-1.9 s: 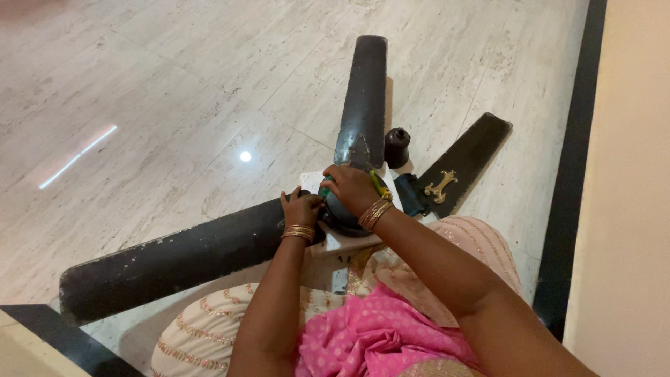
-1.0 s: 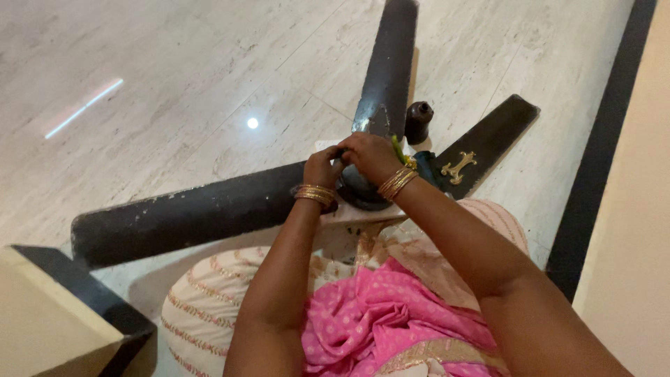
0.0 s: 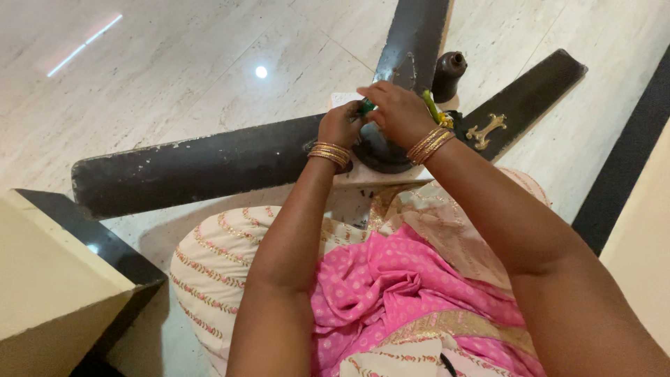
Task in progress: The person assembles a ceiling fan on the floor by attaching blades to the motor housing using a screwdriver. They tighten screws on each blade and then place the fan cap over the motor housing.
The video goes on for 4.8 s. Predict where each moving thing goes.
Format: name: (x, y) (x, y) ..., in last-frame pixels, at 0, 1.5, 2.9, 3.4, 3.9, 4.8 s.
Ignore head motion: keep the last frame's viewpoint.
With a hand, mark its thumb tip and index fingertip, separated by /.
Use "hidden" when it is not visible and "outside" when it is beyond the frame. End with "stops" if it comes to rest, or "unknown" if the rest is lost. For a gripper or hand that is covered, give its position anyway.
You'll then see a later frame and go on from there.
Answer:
right hand: (367, 116)/(362, 93) (362, 112)/(359, 104) (357, 112)/(364, 88) (359, 116)/(367, 85) (353, 116)/(358, 97) (365, 120)/(364, 107)

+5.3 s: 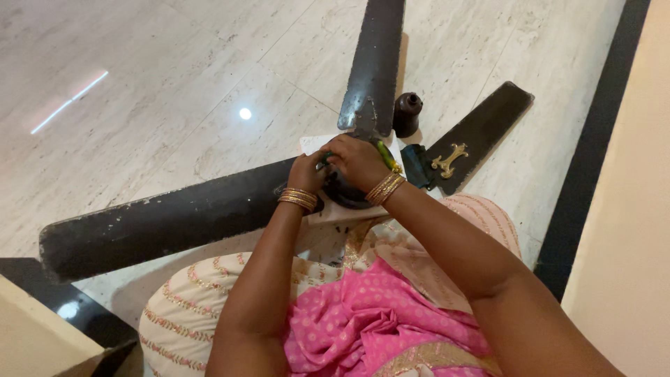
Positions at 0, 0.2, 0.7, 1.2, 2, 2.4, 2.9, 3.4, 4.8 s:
left hand: (329, 166)/(327, 151) (330, 166)/(328, 154) (327, 167)/(325, 154) (323, 169)/(323, 154) (327, 173)/(325, 159) (330, 169)/(326, 155) (329, 172)/(328, 159) (327, 169)/(325, 156) (322, 176)/(321, 166)

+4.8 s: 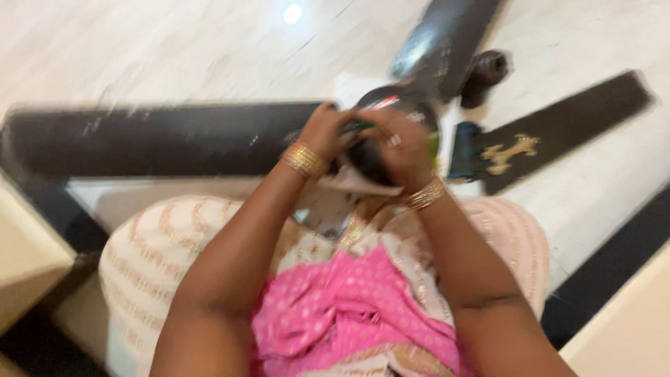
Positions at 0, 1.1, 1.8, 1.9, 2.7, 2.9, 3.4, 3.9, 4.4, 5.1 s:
green-handled screwdriver: (357, 126) hidden (363, 122) (364, 120) (361, 121) (361, 123) (448, 97) (552, 95) (569, 104) (522, 107)
brown bell-shaped fan cap: (483, 78) (483, 78) (483, 78) (483, 78) (483, 78) (483, 78) (483, 78) (483, 78) (483, 78) (504, 107)
left hand: (357, 136)/(360, 123) (344, 140)/(349, 126) (350, 133)/(355, 117) (353, 129)/(355, 114) (355, 133)/(356, 118) (358, 132)/(360, 115) (341, 162)/(343, 114) (336, 160)/(345, 112) (334, 141)/(329, 89) (333, 119)/(315, 66)
right hand: (366, 130)/(362, 113) (353, 143)/(353, 104) (350, 127)/(370, 113) (349, 124)/(370, 110) (362, 126)/(366, 112) (359, 133)/(365, 107) (444, 91)/(452, 75) (536, 84)/(551, 74) (549, 93)/(557, 84) (504, 108)/(528, 94)

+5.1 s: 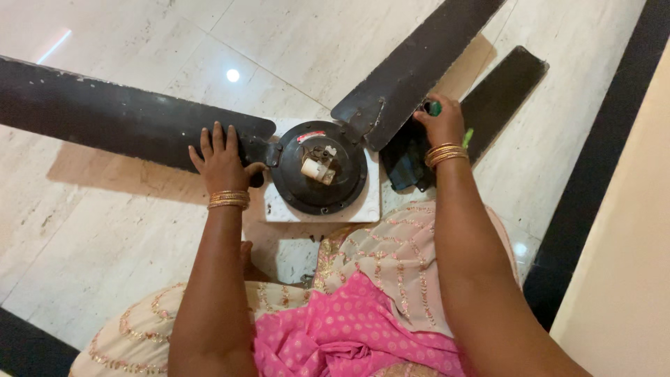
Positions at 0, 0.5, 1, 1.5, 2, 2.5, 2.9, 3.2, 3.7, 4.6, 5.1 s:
green-handled screwdriver: (433, 108) (472, 105) (505, 98) (496, 101) (437, 109) (446, 109) (440, 108) (437, 107) (467, 137) (545, 216) (568, 225)
ceiling fan motor with two blades: (318, 168) (321, 170) (324, 168) (324, 166) (320, 167) (312, 175) (310, 169) (309, 166) (304, 153) (304, 156) (303, 144)
brown bell-shaped fan cap: (417, 113) (439, 114) (468, 83) (452, 87) (389, 136) (358, 159) (621, 274) stops
white foam block: (320, 173) (320, 173) (320, 173) (320, 173) (321, 176) (315, 182) (315, 176) (313, 172) (306, 160) (306, 170) (304, 161)
left hand: (265, 169)/(231, 128) (271, 180)/(227, 133) (263, 185)/(221, 138) (264, 160)/(230, 141) (280, 161)/(232, 144) (284, 141)/(242, 119) (285, 134)/(243, 111) (280, 149)/(251, 142) (289, 188)/(247, 168) (301, 225)/(259, 195) (296, 214)/(255, 182)
right hand: (418, 113)/(434, 96) (458, 102)/(471, 98) (492, 84)/(508, 75) (478, 88)/(496, 73) (416, 111)/(429, 96) (421, 110)/(433, 95) (416, 111)/(427, 102) (418, 109)/(421, 102) (448, 133)/(452, 124) (550, 212)/(536, 221) (547, 212)/(540, 220)

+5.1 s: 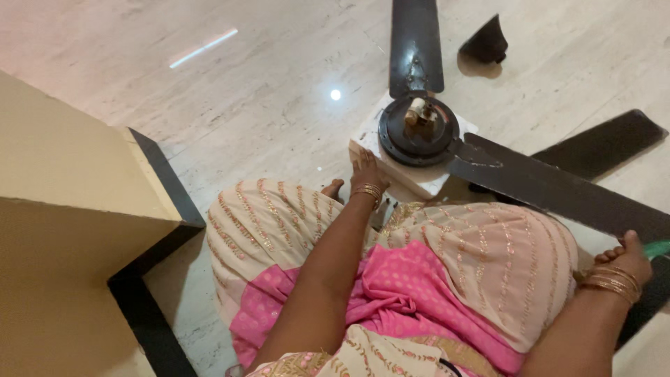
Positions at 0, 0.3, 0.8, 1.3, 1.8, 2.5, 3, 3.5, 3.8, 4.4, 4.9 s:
green-handled screwdriver: (653, 250) (632, 262) (600, 251) (436, 193) (414, 193) (424, 196) (455, 185) (436, 187) (422, 181) stops
ceiling fan motor with two blades: (419, 129) (413, 123) (412, 118) (427, 117) stops
white foam block: (412, 145) (407, 137) (405, 131) (422, 131) stops
left hand: (391, 184)/(369, 149) (386, 175)/(362, 139) (384, 169)/(359, 139) (391, 192)/(384, 177) (387, 185)/(388, 177) (381, 232)/(380, 224) (403, 215)/(395, 215) (419, 203)/(423, 202) (417, 198)/(422, 197) stops
right hand: (633, 235)/(624, 241) (607, 248)/(603, 258) (572, 245)/(568, 254) (432, 193)/(430, 183) (416, 200)/(414, 189) (420, 198)/(422, 191) (439, 180)/(435, 177) (430, 190)/(444, 164) (558, 142)/(569, 133) (564, 167)/(572, 183) (568, 167)/(573, 185)

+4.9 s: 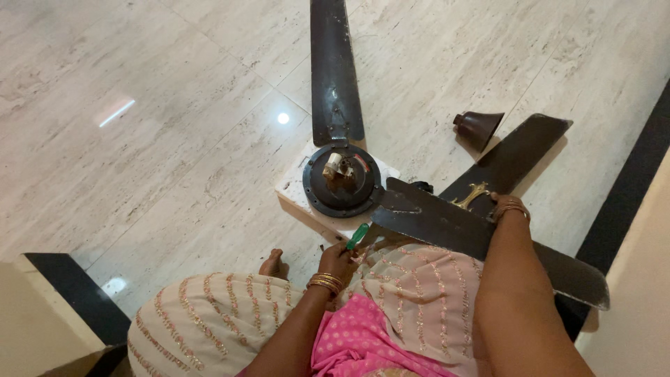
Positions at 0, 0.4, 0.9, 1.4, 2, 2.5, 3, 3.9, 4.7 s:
green-handled screwdriver: (357, 237) (343, 223) (143, 192) (111, 232) (78, 273) (76, 276) (94, 299) (33, 319) (300, 191)
fan blade with gold ornament: (508, 168) (616, 127) (309, 96) (173, 218) (170, 216) (175, 213) (198, 219) (195, 228) (234, 234)
left hand: (351, 253)/(357, 251) (345, 244)/(350, 242) (163, 210)/(193, 205) (85, 263)/(132, 257) (113, 243)/(117, 261) (114, 246)/(122, 269) (112, 278)/(131, 257) (66, 295)/(66, 279) (288, 209)/(288, 205)
right hand: (490, 190)/(500, 205) (594, 174)/(590, 165) (383, 217)/(381, 200) (265, 217)/(254, 213) (270, 217)/(253, 203) (280, 221)/(263, 201) (293, 224)/(272, 205) (291, 225)/(273, 208) (290, 227)/(288, 212)

